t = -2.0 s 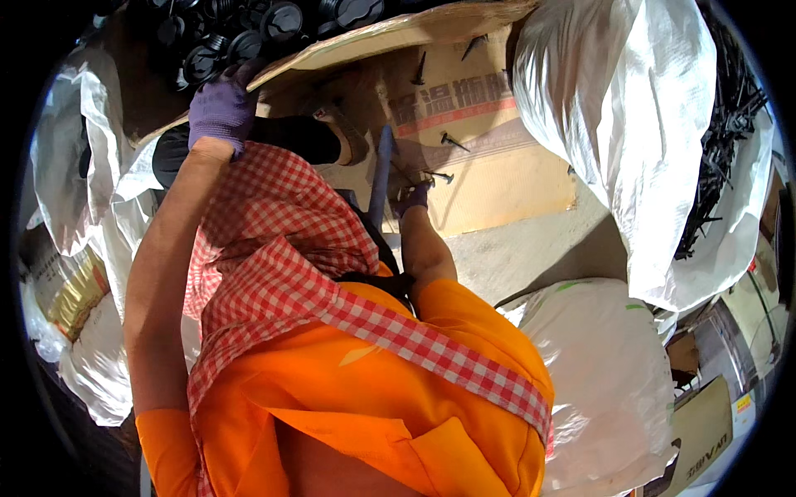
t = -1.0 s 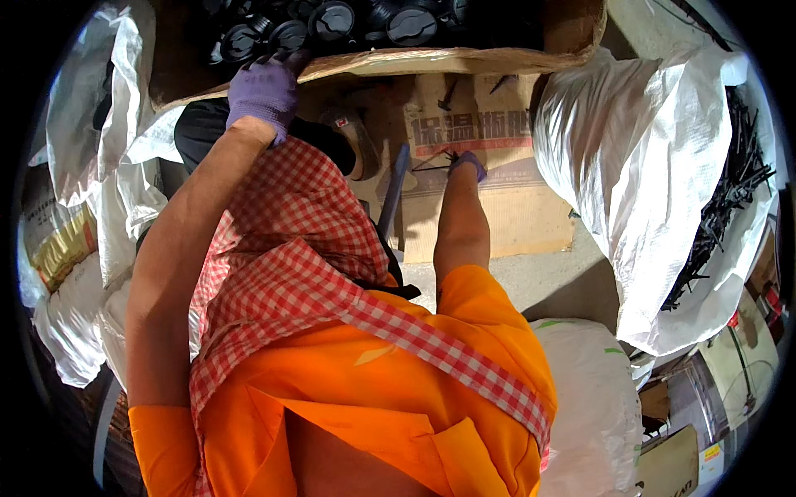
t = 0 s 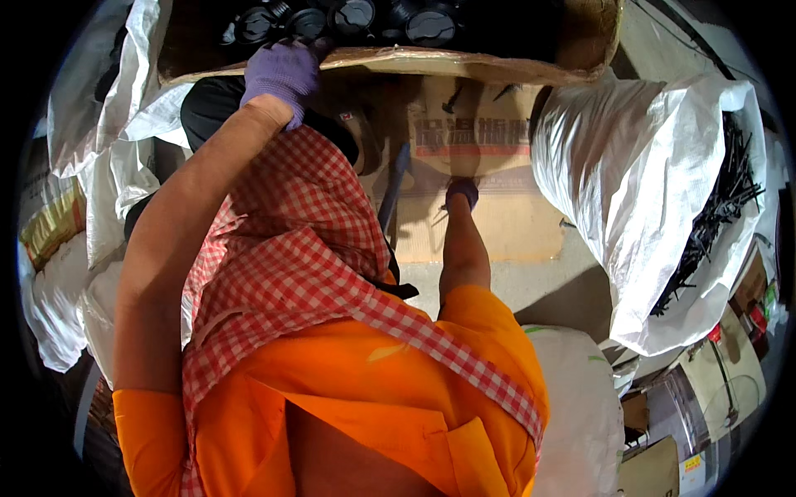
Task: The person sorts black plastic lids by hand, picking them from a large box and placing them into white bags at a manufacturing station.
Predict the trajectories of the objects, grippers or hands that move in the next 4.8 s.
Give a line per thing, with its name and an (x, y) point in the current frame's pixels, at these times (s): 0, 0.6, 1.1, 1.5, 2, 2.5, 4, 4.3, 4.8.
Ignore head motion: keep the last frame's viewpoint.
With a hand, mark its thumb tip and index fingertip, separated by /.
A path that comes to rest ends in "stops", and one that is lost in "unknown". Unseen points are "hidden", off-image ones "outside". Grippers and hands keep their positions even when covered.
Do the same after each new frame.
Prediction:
bunch of black plastic sprues: (448, 201) (439, 156) (758, 295) hidden hidden hidden hidden hidden hidden
left hand: (308, 79)/(320, 42) (311, 70)/(327, 40) (317, 69)/(328, 48) (321, 74)/(330, 45) (318, 68)/(328, 51) (329, 61)/(324, 56) (322, 61)/(327, 49) (325, 60)/(332, 42) (318, 65)/(338, 40)
right hand: (453, 178)/(454, 184) (436, 157)/(441, 157) (761, 267)/(765, 260) (751, 232)/(767, 223) (477, 101)/(499, 91) (480, 107)/(495, 95) (371, 96)/(378, 83) (363, 100)/(370, 87) (379, 101)/(388, 93)

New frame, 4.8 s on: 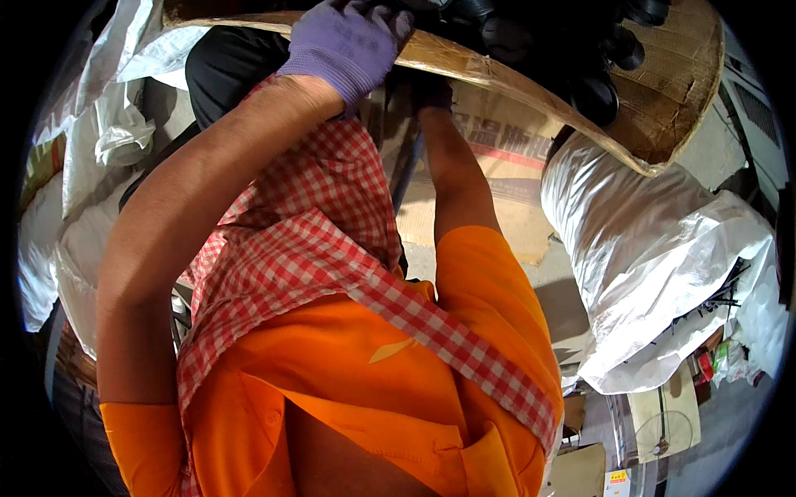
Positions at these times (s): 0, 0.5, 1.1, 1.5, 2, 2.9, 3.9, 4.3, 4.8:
left hand: (370, 37)/(401, 14) (369, 66)/(401, 16) (381, 43)/(398, 13) (388, 47)/(406, 20) (377, 83)/(409, 13) (382, 68)/(400, 41) unknown
right hand: (406, 73)/(416, 66) (403, 68)/(414, 63) (391, 85)/(403, 81) (382, 84)/(396, 83) (437, 132)/(444, 132) (708, 245)/(727, 254) (706, 330)/(708, 326) (642, 42)/(649, 34) outside

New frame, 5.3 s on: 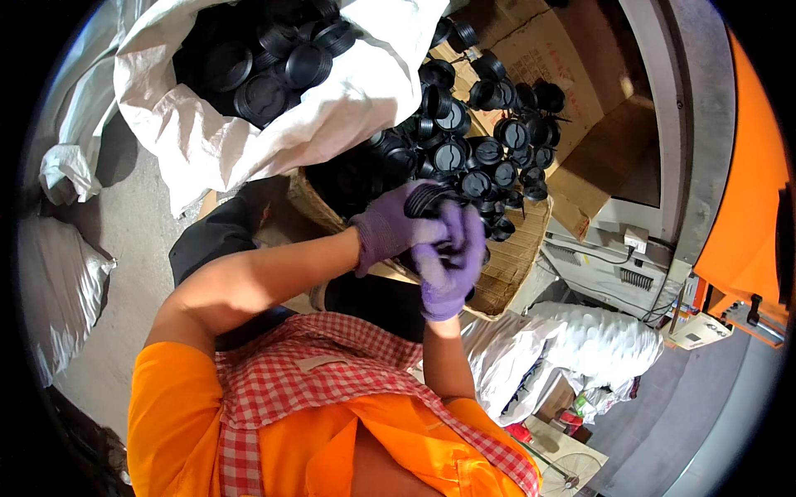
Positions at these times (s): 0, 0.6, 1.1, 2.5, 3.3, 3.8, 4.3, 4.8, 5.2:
black plastic lid: (427, 203) (415, 206) (403, 183) (294, 66) (294, 66) hidden hidden hidden hidden
black plastic lid: (448, 248) (432, 252) (448, 252) hidden hidden hidden hidden hidden hidden
black plastic lid: hidden hidden hidden (411, 201) (417, 206) (296, 70) stops
black plastic lid: hidden hidden hidden hidden hidden hidden (405, 220) (414, 217) (431, 166)
bunch of black plastic sprues: hidden (454, 243) hidden (424, 243) hidden hidden (455, 250) (487, 242) hidden
left hand: (437, 228)/(442, 208) (418, 222)/(419, 216) (408, 194)/(432, 194) (402, 214)/(405, 169) (405, 229)/(433, 189) (384, 121)/(402, 96) (411, 209)/(414, 181) (408, 229)/(434, 202) (408, 167)/(440, 140)
right hand: (424, 246)/(481, 211) (429, 234)/(436, 222) (441, 217)/(430, 230) (407, 241)/(430, 199) (462, 179)/(456, 165) (441, 128)/(447, 128) (430, 230)/(434, 211) (431, 245)/(430, 235) (455, 170)/(463, 157)

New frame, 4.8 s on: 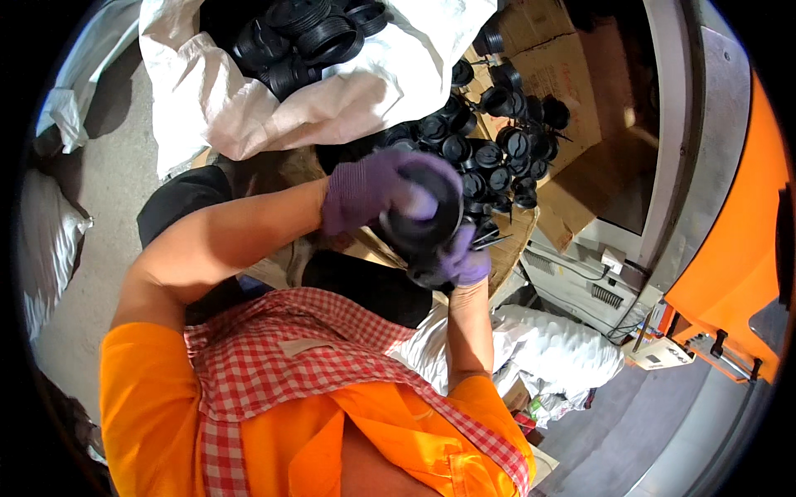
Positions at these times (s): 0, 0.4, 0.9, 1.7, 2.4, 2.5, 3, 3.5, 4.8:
black plastic lid: (420, 209) (446, 162) (380, 12) stops
black plastic lid: hidden hidden hidden (428, 191) (284, 4) (284, 4) (284, 4) (284, 4) hidden
black plastic lid: hidden hidden hidden hidden hidden hidden (425, 179) (429, 174) (285, 32)
bunch of black plastic sprues: (485, 242) hidden hidden (481, 189) (471, 209) (470, 213) (461, 230) (503, 181) (455, 222)
left hand: (423, 222)/(448, 198) (432, 161)/(470, 141) (435, 192)/(433, 171) (437, 191)/(452, 173) (426, 92)/(447, 44) (425, 120)/(439, 85) (424, 186)/(439, 159) (431, 193)/(455, 160) (444, 195)/(454, 179)
right hand: (431, 238)/(429, 228) (457, 166)/(467, 155) (452, 185)/(460, 175) (452, 158)/(461, 149) (475, 132)/(483, 128) (476, 142)/(484, 132) (432, 209)/(445, 187) (475, 151)/(469, 144) (444, 219)/(477, 193)

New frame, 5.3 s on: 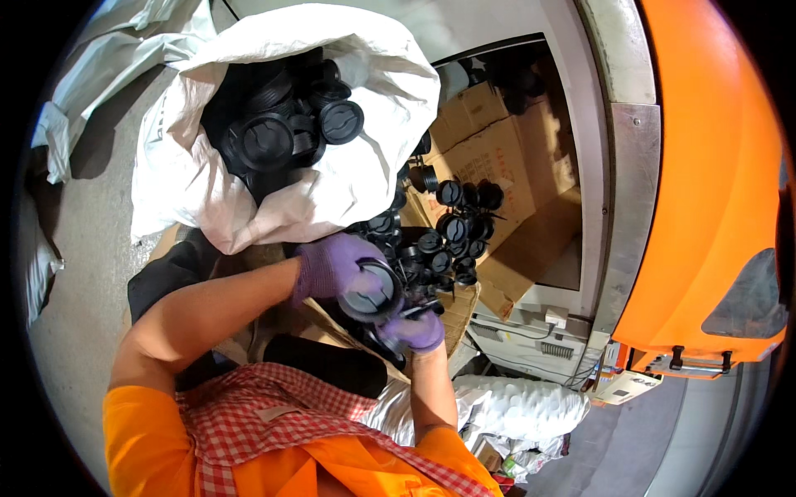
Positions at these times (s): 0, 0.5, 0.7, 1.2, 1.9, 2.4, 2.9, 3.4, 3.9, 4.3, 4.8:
black plastic lid: (369, 291) (384, 273) (334, 155) hidden hidden hidden hidden hidden hidden hidden hidden
black plastic lid: hidden hidden hidden (386, 237) (351, 280) (374, 257) hidden hidden hidden hidden hidden
bunch of black plastic sprues: (420, 309) (407, 239) (405, 249) (400, 271) (392, 305) (430, 319) (395, 277) (508, 432) hidden hidden hidden
left hand: (377, 279)/(378, 268) (387, 270)/(394, 244) (333, 151)/(353, 114) (382, 263)/(382, 253) (358, 273)/(359, 267) (374, 297)/(390, 287) (366, 310)/(388, 305) (321, 166)/(354, 129) (361, 239)/(384, 227) (356, 270)/(369, 265) (365, 284)/(375, 279)
right hand: (382, 315)/(377, 299) (400, 224)/(407, 216) (417, 192)/(421, 178) (385, 267)/(387, 263) (378, 302)/(388, 283) (402, 314)/(394, 297) (389, 273)/(394, 267) (508, 416)/(516, 423) (450, 328)/(457, 317) (369, 222)/(380, 198) (440, 251)/(447, 244)

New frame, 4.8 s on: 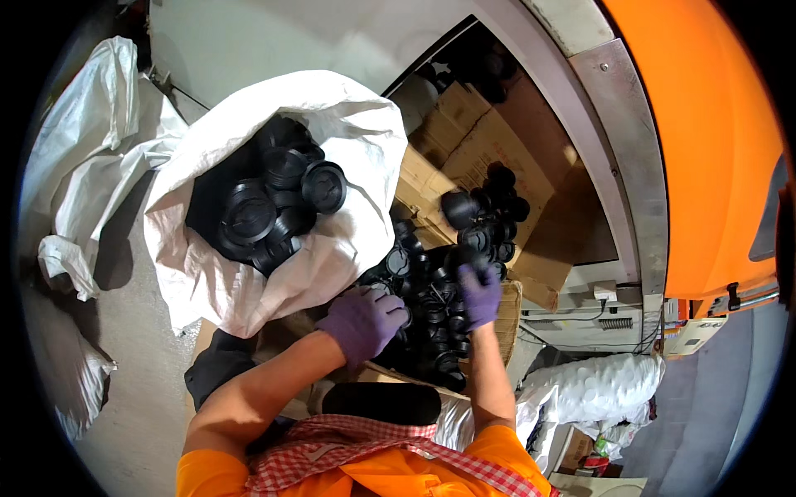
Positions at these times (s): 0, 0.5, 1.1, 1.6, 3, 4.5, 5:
pair of joined black plastic lids: hidden hidden hidden hidden hidden (388, 264) (409, 333)
left hand: (391, 325)/(399, 317) (386, 327)/(396, 313) (377, 324)/(383, 310) (374, 330)/(382, 315) (360, 345)/(374, 319) (371, 323)/(373, 301) (386, 331)/(388, 315)
right hand: (460, 268)/(466, 259) (470, 83)/(481, 87) (473, 124)/(487, 121) (456, 87)/(464, 68) (451, 101)/(457, 101) (400, 271)/(412, 264) (426, 361)/(443, 344)

